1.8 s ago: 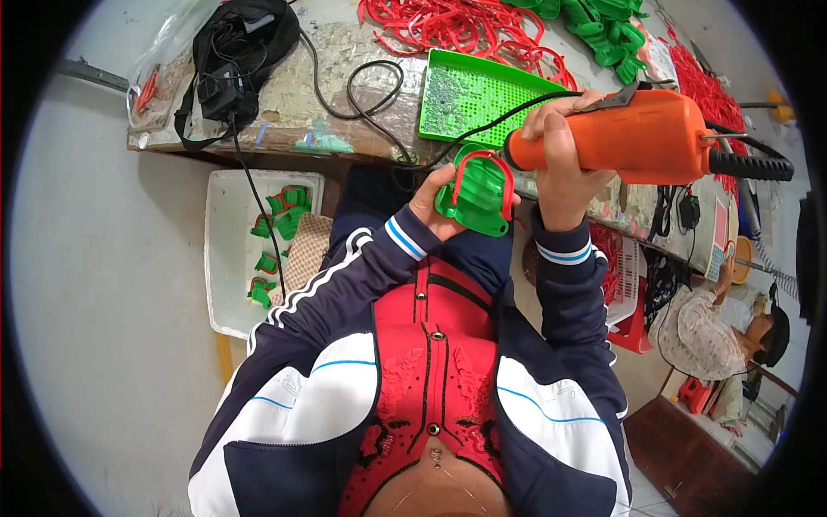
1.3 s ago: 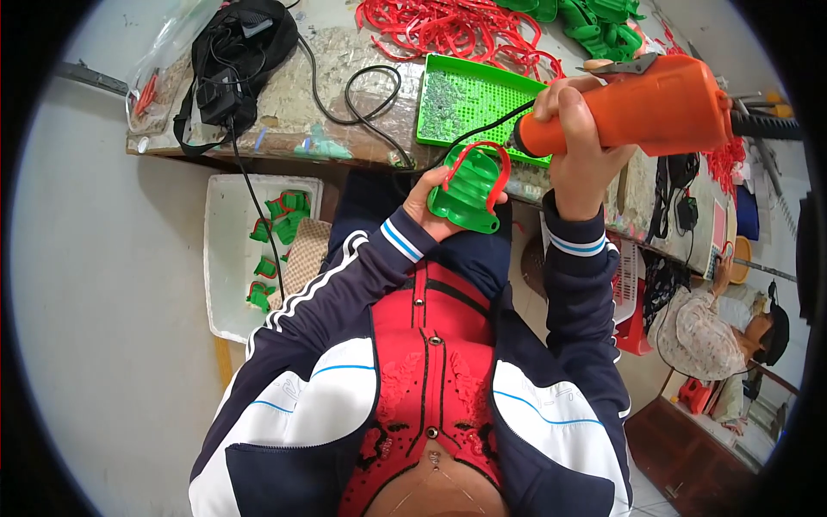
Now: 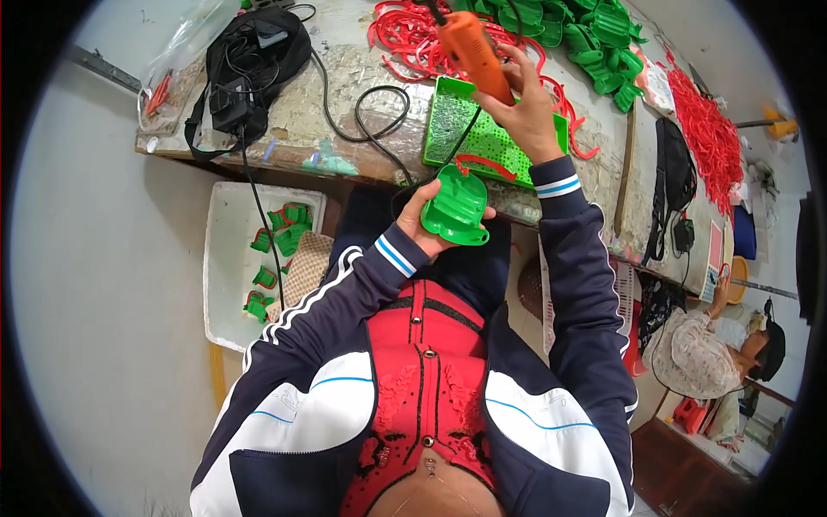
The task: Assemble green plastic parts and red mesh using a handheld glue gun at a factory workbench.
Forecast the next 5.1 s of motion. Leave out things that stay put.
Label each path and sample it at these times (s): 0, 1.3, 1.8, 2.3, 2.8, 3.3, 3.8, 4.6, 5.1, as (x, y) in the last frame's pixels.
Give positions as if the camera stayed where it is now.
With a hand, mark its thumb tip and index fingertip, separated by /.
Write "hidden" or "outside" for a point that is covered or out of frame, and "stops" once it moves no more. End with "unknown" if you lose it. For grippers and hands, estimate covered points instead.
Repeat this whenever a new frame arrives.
orange electric screwdriver: (474, 57) (468, 72) stops
green ribbed plastic part: (456, 207) (459, 209) (459, 212) (462, 206) (476, 187) (491, 189) (497, 195) (491, 205) (487, 203)
red curved plastic strip: (486, 162) (467, 147) (464, 151) (473, 140) (531, 159) (533, 154) (535, 159) (504, 164) (495, 162)
left hand: (436, 179)/(473, 181) (441, 185)/(475, 186) (438, 191)/(477, 195) (441, 184)/(480, 190) (459, 181)/(487, 158) (472, 179)/(496, 156) (495, 199)/(498, 152) (499, 220)/(491, 153) (481, 198)/(496, 159)
right hand: (477, 94)/(502, 46) (495, 151)/(502, 146) (490, 158)/(497, 159) (502, 146)/(505, 150) (532, 166)/(523, 160) (524, 179)/(516, 175) (522, 181)/(514, 178) (514, 186)/(514, 186) (512, 190)/(513, 188)

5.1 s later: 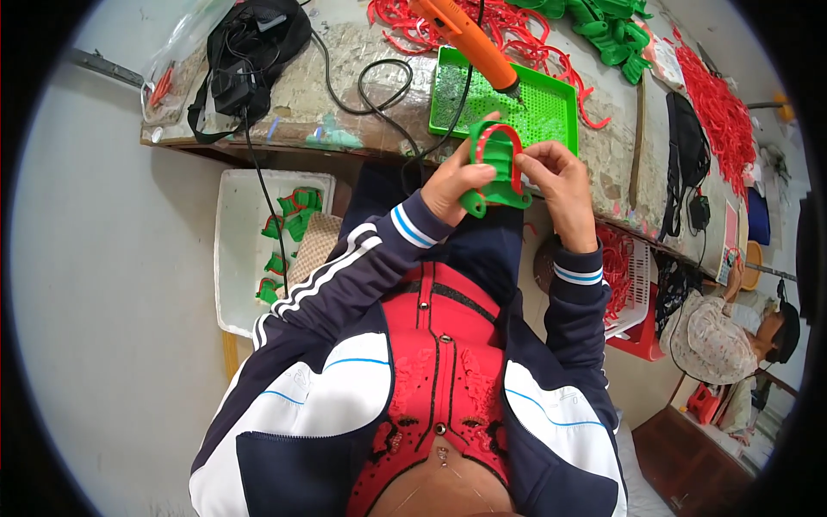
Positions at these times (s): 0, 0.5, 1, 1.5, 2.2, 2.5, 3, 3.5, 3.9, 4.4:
green ribbed plastic part: (495, 169) (469, 162) (478, 157) (486, 153) (492, 153) (495, 158) (496, 162) (498, 167) (493, 169) (478, 179)
red curved plastic strip: (501, 128) (471, 114) (484, 108) (489, 104) (516, 116) (515, 120) (511, 123) (505, 127) (499, 128) (482, 138)
left hand: (487, 163)/(502, 125) (446, 153)/(488, 147) (453, 140)/(500, 136) (462, 149)/(501, 138) (468, 151)/(482, 103) (473, 161)/(486, 106) (484, 177)/(487, 109) (503, 187)/(492, 114) (483, 165)/(496, 127) (458, 161)/(498, 162)
right hand: (521, 158)/(521, 156) (448, 381)/(417, 320) (478, 448)/(447, 443) (546, 136)/(546, 126) (525, 148)/(519, 146) (525, 151)/(519, 151) (524, 154)/(520, 155) (521, 157)/(521, 158) (522, 162)/(521, 161) (559, 98)/(559, 84)

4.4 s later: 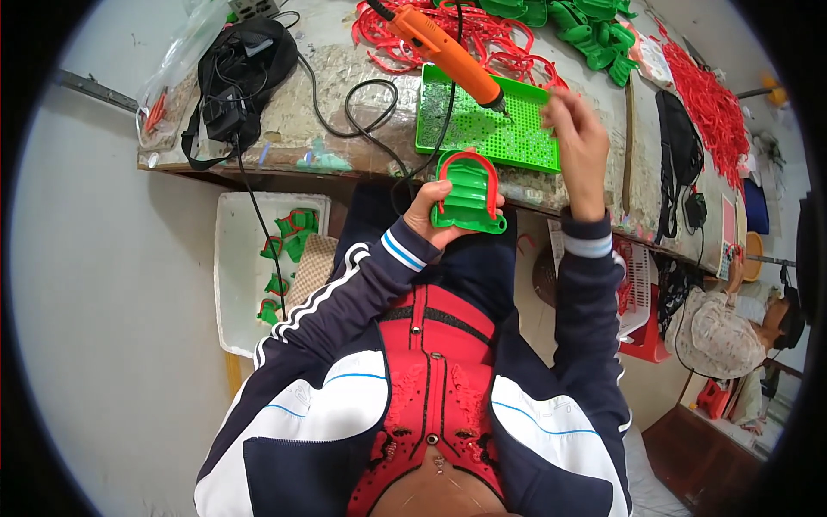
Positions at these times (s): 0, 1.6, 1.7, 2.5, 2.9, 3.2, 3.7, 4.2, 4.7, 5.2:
orange electric screwdriver: (447, 56) (474, 44) (476, 41) (613, 80) (581, 91) (574, 91) (572, 105) (560, 107) (542, 114) (557, 151)
green ribbed plastic part: (467, 195) (466, 187) (466, 186) (464, 195) (469, 202) (468, 204) (470, 204) (471, 210) (471, 215) (475, 207)
red curved plastic strip: (469, 154) (466, 148) (465, 147) (465, 154) (471, 160) (470, 161) (474, 162) (475, 166) (475, 172) (477, 164)
left hand: (445, 178)/(487, 176) (448, 172)/(486, 171) (446, 171)/(486, 170) (444, 174)/(489, 177) (448, 179)/(495, 184) (449, 179)/(495, 184) (451, 180)/(497, 185) stops
right hand: (544, 107)/(544, 93) (482, 90)/(475, 53) (483, 88)/(477, 54) (585, 72)/(599, 51) (550, 78)/(566, 53) (544, 78)/(560, 56) (537, 94)/(552, 72) (531, 103)/(551, 80) (514, 124)/(533, 93) (529, 120)/(557, 105)

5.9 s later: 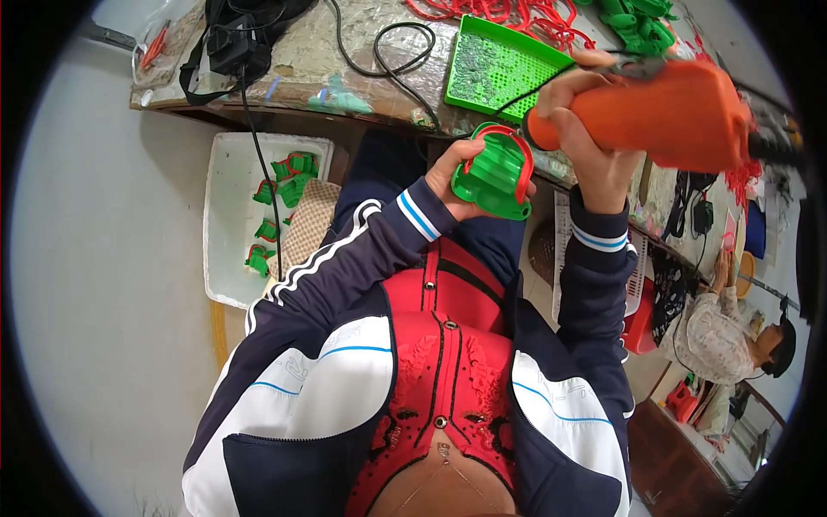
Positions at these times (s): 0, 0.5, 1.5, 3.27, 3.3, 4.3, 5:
orange electric screwdriver: (636, 119) (650, 119) (642, 117) (605, 92) (608, 93) (611, 95) (665, 73)
green ribbed plastic part: (495, 174) (496, 173) (494, 181) (487, 199) (488, 199) (493, 197) (478, 184)
red curved plastic strip: (505, 129) (507, 129) (505, 136) (506, 165) (507, 163) (514, 163) (501, 144)
left hand: (485, 139)/(525, 157) (479, 135)/(521, 149) (484, 147)/(524, 161) (486, 162)/(515, 182) (486, 162)/(515, 182) (492, 161)/(519, 180) (480, 145)/(510, 171)
right hand: (561, 104)/(586, 62) (600, 84)/(622, 77) (584, 90)/(611, 76) (617, 112)/(581, 45) (632, 118)/(582, 45) (590, 73)/(593, 58) (668, 44)/(646, 14)

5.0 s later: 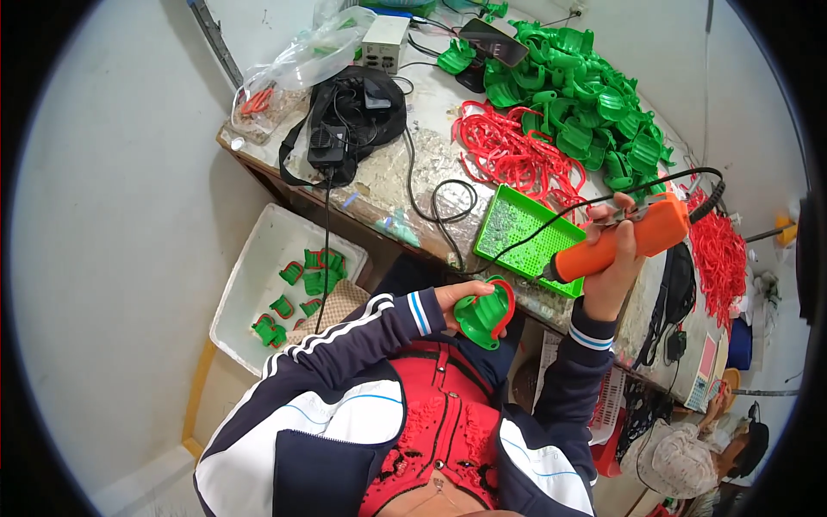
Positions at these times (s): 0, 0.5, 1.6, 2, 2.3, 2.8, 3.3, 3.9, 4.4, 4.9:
orange electric screwdriver: (620, 240) (606, 207) (595, 171) (594, 176) (593, 179) (609, 183) (610, 192) (592, 183) (627, 191) (632, 187)
green ribbed plastic part: (483, 314) (459, 258) (420, 227) (405, 214) (402, 208) (395, 208) (395, 208) (417, 200) (411, 195) (411, 195)
red curved plastic strip: (505, 287) (476, 228) (430, 197) (411, 185) (405, 180) (400, 181) (401, 180) (424, 174) (412, 170) (412, 170)
left hand: (490, 286)/(508, 307) (447, 228)/(483, 249) (396, 201)/(441, 210) (379, 191)/(423, 196) (380, 188)/(409, 188) (375, 190)/(401, 190) (373, 190)/(402, 189) (404, 183)/(406, 191) (389, 171)/(382, 157) (522, 228)/(524, 209)
right hand: (623, 221)/(618, 196) (593, 189)/(599, 181) (635, 171)/(599, 142) (580, 158)/(595, 153) (577, 163)/(591, 161) (611, 151)/(614, 152) (616, 162)/(616, 164) (576, 167)/(605, 160) (638, 163)/(636, 161) (652, 161)/(645, 157)

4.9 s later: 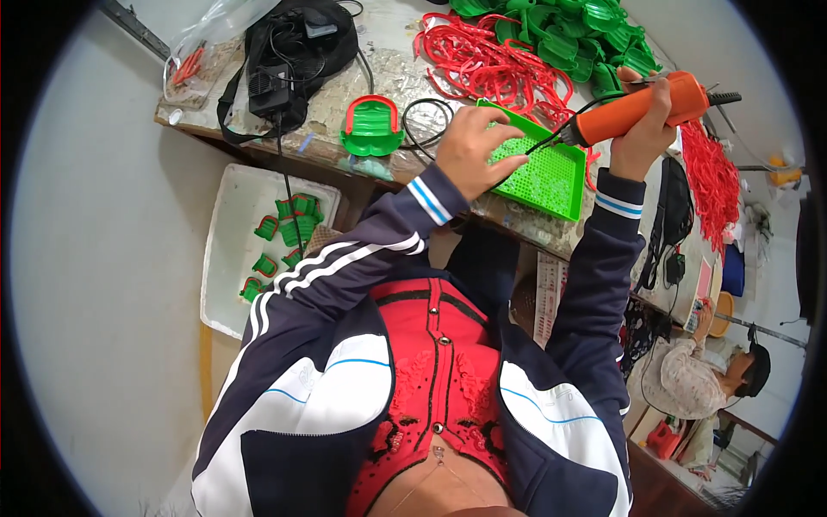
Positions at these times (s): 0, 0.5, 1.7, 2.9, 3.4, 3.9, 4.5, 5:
orange electric screwdriver: (640, 109) (566, 59) (476, 61) (482, 35) outside stops
left hand: (513, 152)/(513, 130) (383, 124)/(382, 107) (382, 125)/(380, 103) outside outside outside outside outside
right hand: (664, 84)/(653, 78) (582, 24)/(570, 17) (443, 61)/(458, 50) (491, 28)/(530, 12) outside outside/(333, 6) outside outside

